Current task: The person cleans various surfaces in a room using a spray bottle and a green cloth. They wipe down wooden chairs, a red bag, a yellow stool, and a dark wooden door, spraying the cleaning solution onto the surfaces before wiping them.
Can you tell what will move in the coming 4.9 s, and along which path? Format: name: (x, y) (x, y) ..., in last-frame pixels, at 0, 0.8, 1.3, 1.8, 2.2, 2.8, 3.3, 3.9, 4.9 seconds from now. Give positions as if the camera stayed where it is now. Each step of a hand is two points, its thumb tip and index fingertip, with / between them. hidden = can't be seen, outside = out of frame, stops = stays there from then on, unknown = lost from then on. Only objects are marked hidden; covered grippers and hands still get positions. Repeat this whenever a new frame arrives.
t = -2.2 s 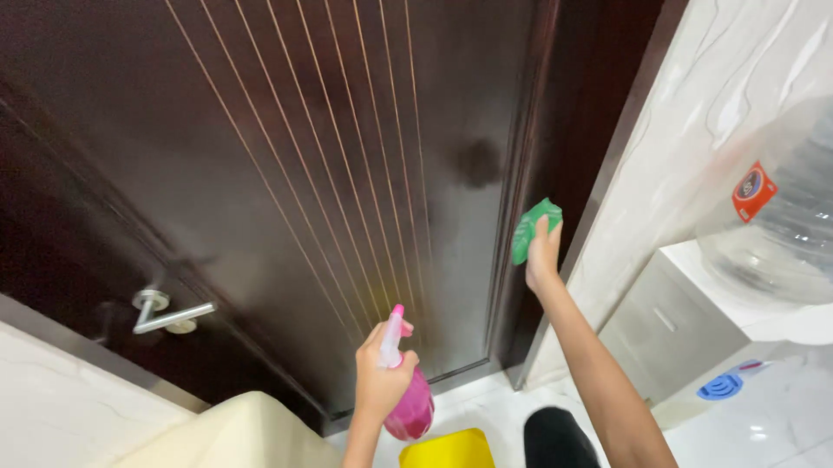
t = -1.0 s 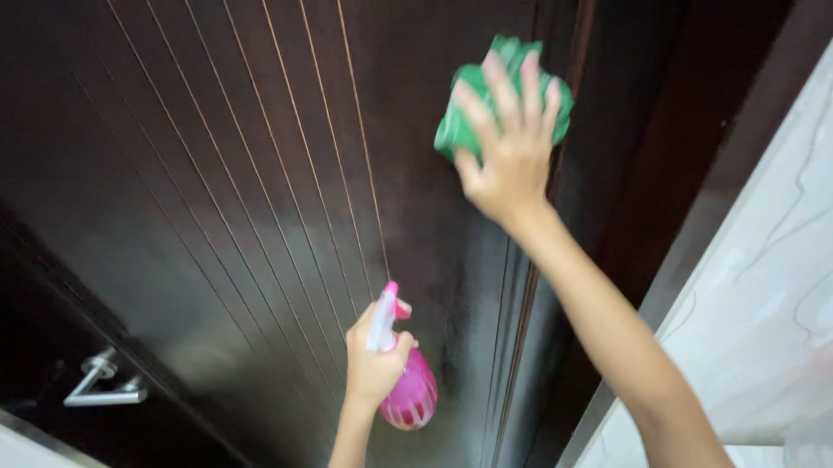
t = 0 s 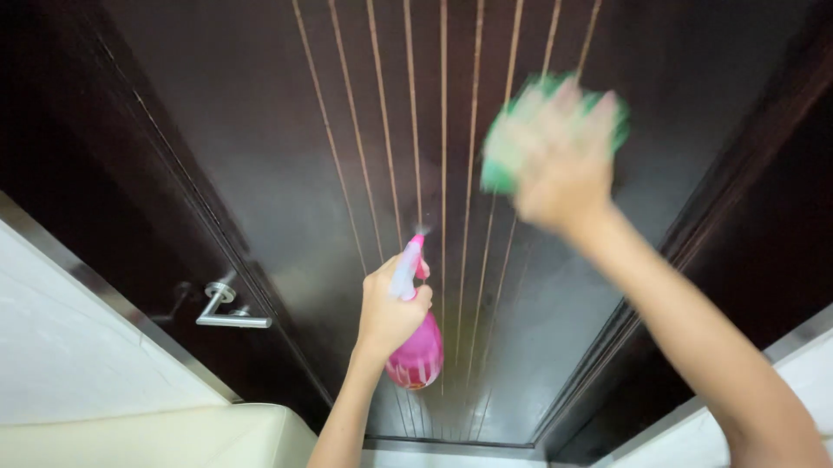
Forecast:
pink spray bottle: (413, 325) (347, 356) (264, 363) (202, 370) (207, 375) (184, 363) (166, 361) (149, 371) (136, 400)
green cloth: (552, 134) (476, 37) (372, 227) (317, 285) (237, 40) (219, 87) (274, 245) (223, 255) (196, 166)
left hand: (424, 290)/(424, 265) (351, 321)/(351, 294) (275, 329)/(276, 304) (217, 337)/(219, 312) (220, 340)/(222, 315) (196, 330)/(199, 300) (178, 324)/(178, 292) (158, 328)/(156, 305) (146, 362)/(148, 338)
right hand: (526, 180)/(513, 144) (428, 77)/(433, 13) (370, 242)/(344, 224) (320, 295)/(288, 284) (221, 89)/(184, 30) (215, 153)/(174, 112) (273, 266)/(236, 249) (221, 277)/(184, 258) (192, 208)/(144, 180)

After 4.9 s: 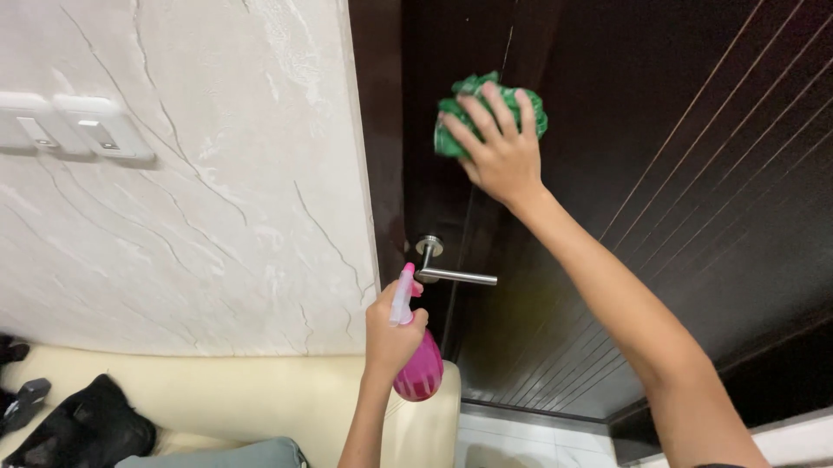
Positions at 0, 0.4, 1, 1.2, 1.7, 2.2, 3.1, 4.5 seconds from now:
pink spray bottle: (415, 346) (412, 357) (437, 356) (422, 361) (476, 345) (463, 348) (541, 344) (654, 342)
green cloth: (489, 117) (450, 264) (475, 269) (506, 277) (525, 153) (560, 124) (585, 268) (809, 212)
left hand: (418, 310)/(418, 288) (414, 321)/(414, 299) (440, 318)/(441, 293) (429, 325)/(432, 304) (480, 309)/(480, 265) (466, 317)/(468, 291) (551, 317)/(554, 289) (661, 325)/(665, 292)
right hand: (457, 161)/(440, 127) (431, 280)/(427, 245) (455, 286)/(445, 251) (491, 289)/(488, 256) (494, 189)/(489, 142) (510, 174)/(503, 133) (587, 278)/(557, 270) (770, 241)/(808, 209)

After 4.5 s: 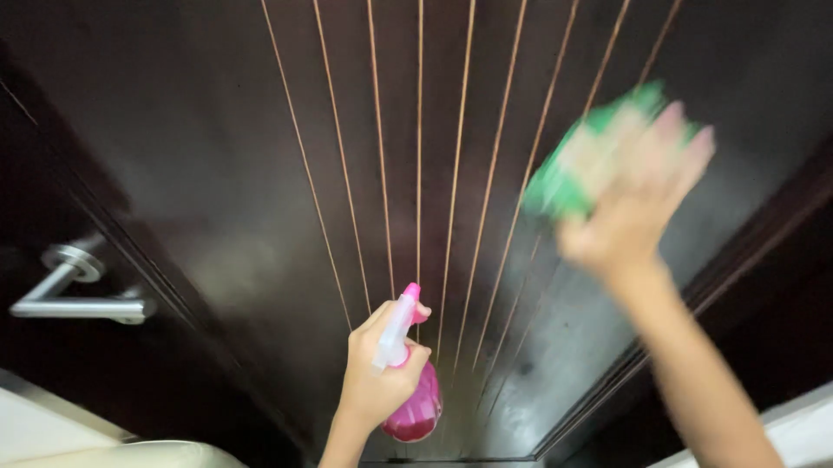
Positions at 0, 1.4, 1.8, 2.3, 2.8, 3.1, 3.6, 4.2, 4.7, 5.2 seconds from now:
pink spray bottle: (407, 377) (426, 385) (425, 396) (399, 406) (409, 425) (393, 414) (362, 424) (325, 435) (314, 423) (275, 443)
green cloth: (592, 153) (539, 201) (567, 151) (639, 196) (558, 324) (637, 173) (485, 295) (437, 370) (393, 310) (326, 149)
left hand: (424, 347)/(424, 297) (447, 344)/(451, 289) (445, 357)/(451, 333) (418, 373)/(425, 318) (424, 387)/(427, 336) (407, 378)/(411, 342) (373, 384)/(370, 330) (339, 395)/(343, 368) (325, 383)/(319, 330) (284, 398)/(275, 346)
right hand: (562, 204)/(587, 148) (517, 221)/(525, 184) (532, 172)/(562, 125) (598, 217)/(626, 179) (540, 338)/(529, 313) (575, 198)/(607, 151) (478, 316)/(451, 298) (436, 372)/(405, 364) (385, 326)/(351, 312) (307, 193)/(263, 154)

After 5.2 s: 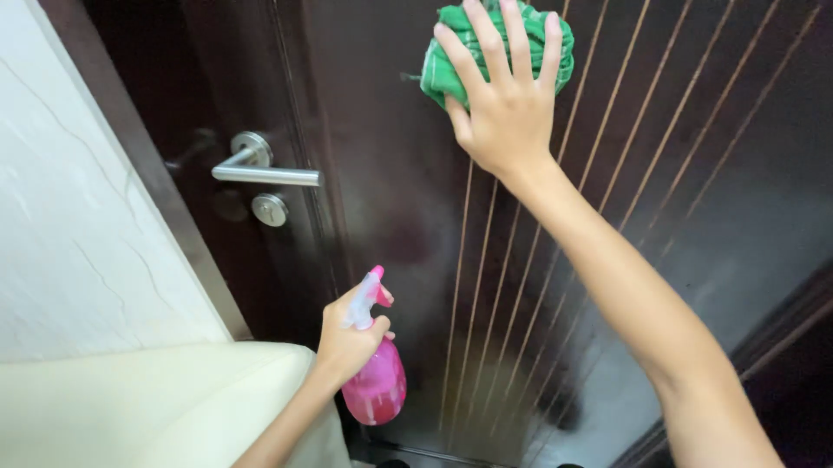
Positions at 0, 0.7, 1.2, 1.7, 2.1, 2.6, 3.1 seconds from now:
pink spray bottle: (372, 359) (354, 362) (356, 367) (335, 352) (338, 351) (345, 357) (358, 361)
green cloth: (496, 55) (407, 108) (365, 237) (379, 310) (377, 187) (396, 293) (442, 352)
left hand: (385, 319)/(384, 267) (364, 323)/(361, 285) (362, 325)/(358, 299) (334, 303)/(327, 289) (338, 308)/(332, 288) (349, 313)/(341, 292) (367, 326)/(364, 299)
right hand: (459, 106)/(446, 48) (379, 170)/(349, 121) (354, 270)/(332, 239) (371, 336)/(349, 311) (350, 231)/(328, 190) (397, 321)/(365, 295) (446, 365)/(413, 351)

